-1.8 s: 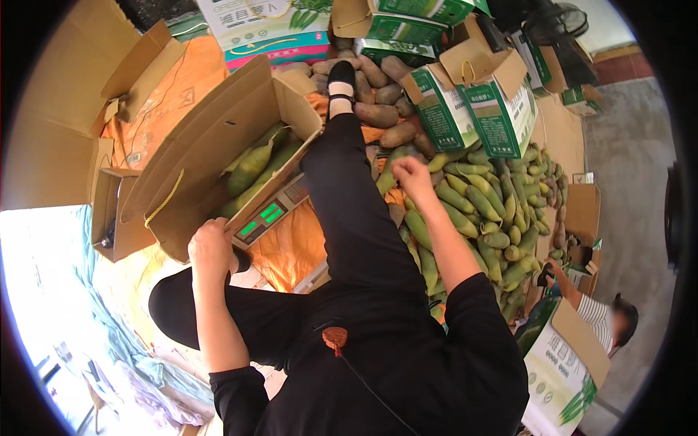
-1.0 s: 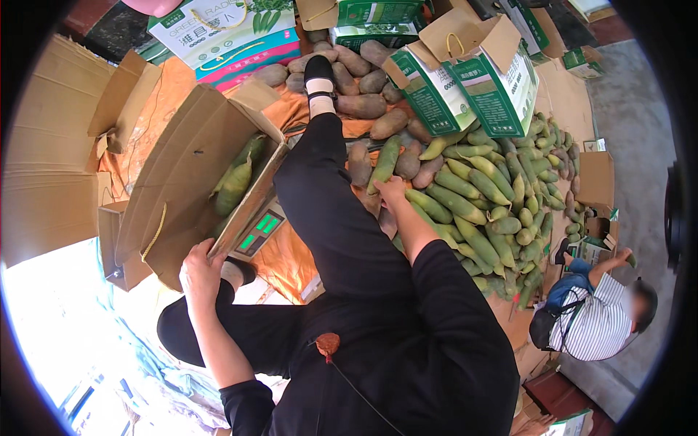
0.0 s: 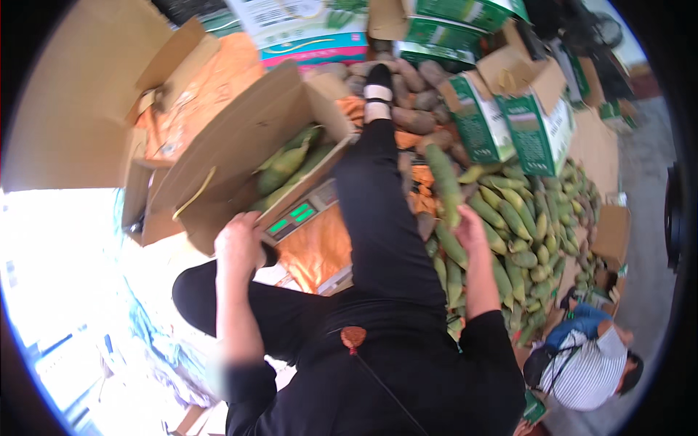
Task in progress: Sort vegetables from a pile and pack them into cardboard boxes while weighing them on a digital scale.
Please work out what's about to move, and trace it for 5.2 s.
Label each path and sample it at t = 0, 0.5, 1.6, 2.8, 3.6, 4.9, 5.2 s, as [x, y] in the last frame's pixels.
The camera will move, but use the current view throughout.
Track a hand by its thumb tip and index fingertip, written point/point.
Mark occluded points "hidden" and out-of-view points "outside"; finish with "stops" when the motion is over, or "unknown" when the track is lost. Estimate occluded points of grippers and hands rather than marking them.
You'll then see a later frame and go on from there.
green radish: [444, 183] [323, 140] [253, 176] stops
green radish: hidden hidden hidden [438, 237] [462, 223] [269, 181] [269, 181]
left hand: [257, 228]/[255, 218] [256, 230]/[253, 222] [257, 223]/[246, 210] [248, 209]/[238, 200] [249, 210]/[240, 200] [256, 229]/[244, 218] [255, 222]/[244, 212]
right hand: [457, 207]/[449, 200] [374, 152]/[350, 143] [426, 234]/[424, 234] [441, 246]/[450, 234] [466, 215]/[479, 206] [266, 151]/[261, 125] [370, 87]/[366, 75]

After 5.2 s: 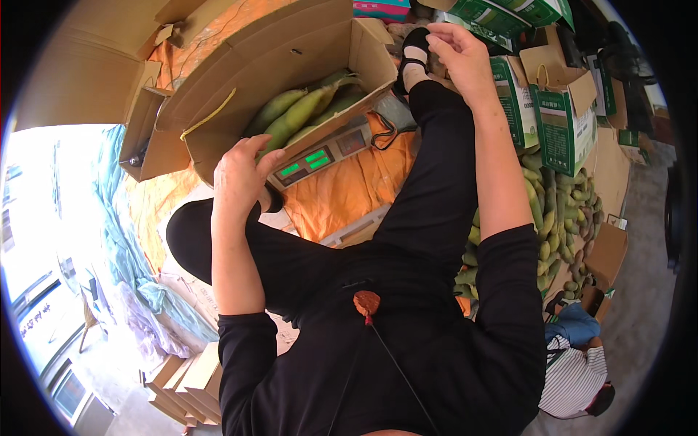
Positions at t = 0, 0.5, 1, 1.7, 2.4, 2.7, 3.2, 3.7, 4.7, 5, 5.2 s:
dark green radish: [437, 220] [437, 220] [437, 220] [437, 220] [434, 220] [469, 195] [451, 24] [328, 81] stops
left hand: [280, 153]/[267, 141] [270, 146]/[261, 131] [207, 131]/[195, 120] [236, 130]/[229, 118] [256, 146]/[257, 141] [268, 148]/[264, 151] [270, 145]/[265, 148] [257, 148]/[255, 148] [202, 138]/[197, 132] [193, 141]/[184, 134] [201, 138]/[190, 130]
right hand: [430, 40]/[427, 29] [430, 53]/[428, 43] [429, 54]/[427, 46] [461, 204]/[464, 199] [429, 217]/[441, 213] [468, 195]/[484, 183] [467, 46]/[504, 0] [469, 124]/[473, 111] [458, 236]/[464, 233] [451, 240]/[463, 235] [448, 245]/[465, 239]

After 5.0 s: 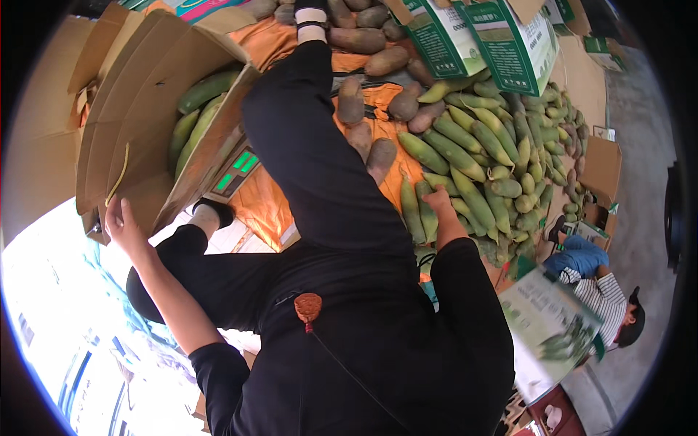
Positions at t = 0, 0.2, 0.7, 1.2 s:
green radish: [426, 209] [428, 208] [423, 195] [274, 41]
left hand: [123, 200]/[116, 195] [127, 194]/[118, 189] [137, 193]/[122, 189] [136, 191]/[115, 195]
right hand: [422, 195]/[435, 186] [419, 202]/[438, 190] [419, 201]/[433, 186] [342, 65]/[336, 4]

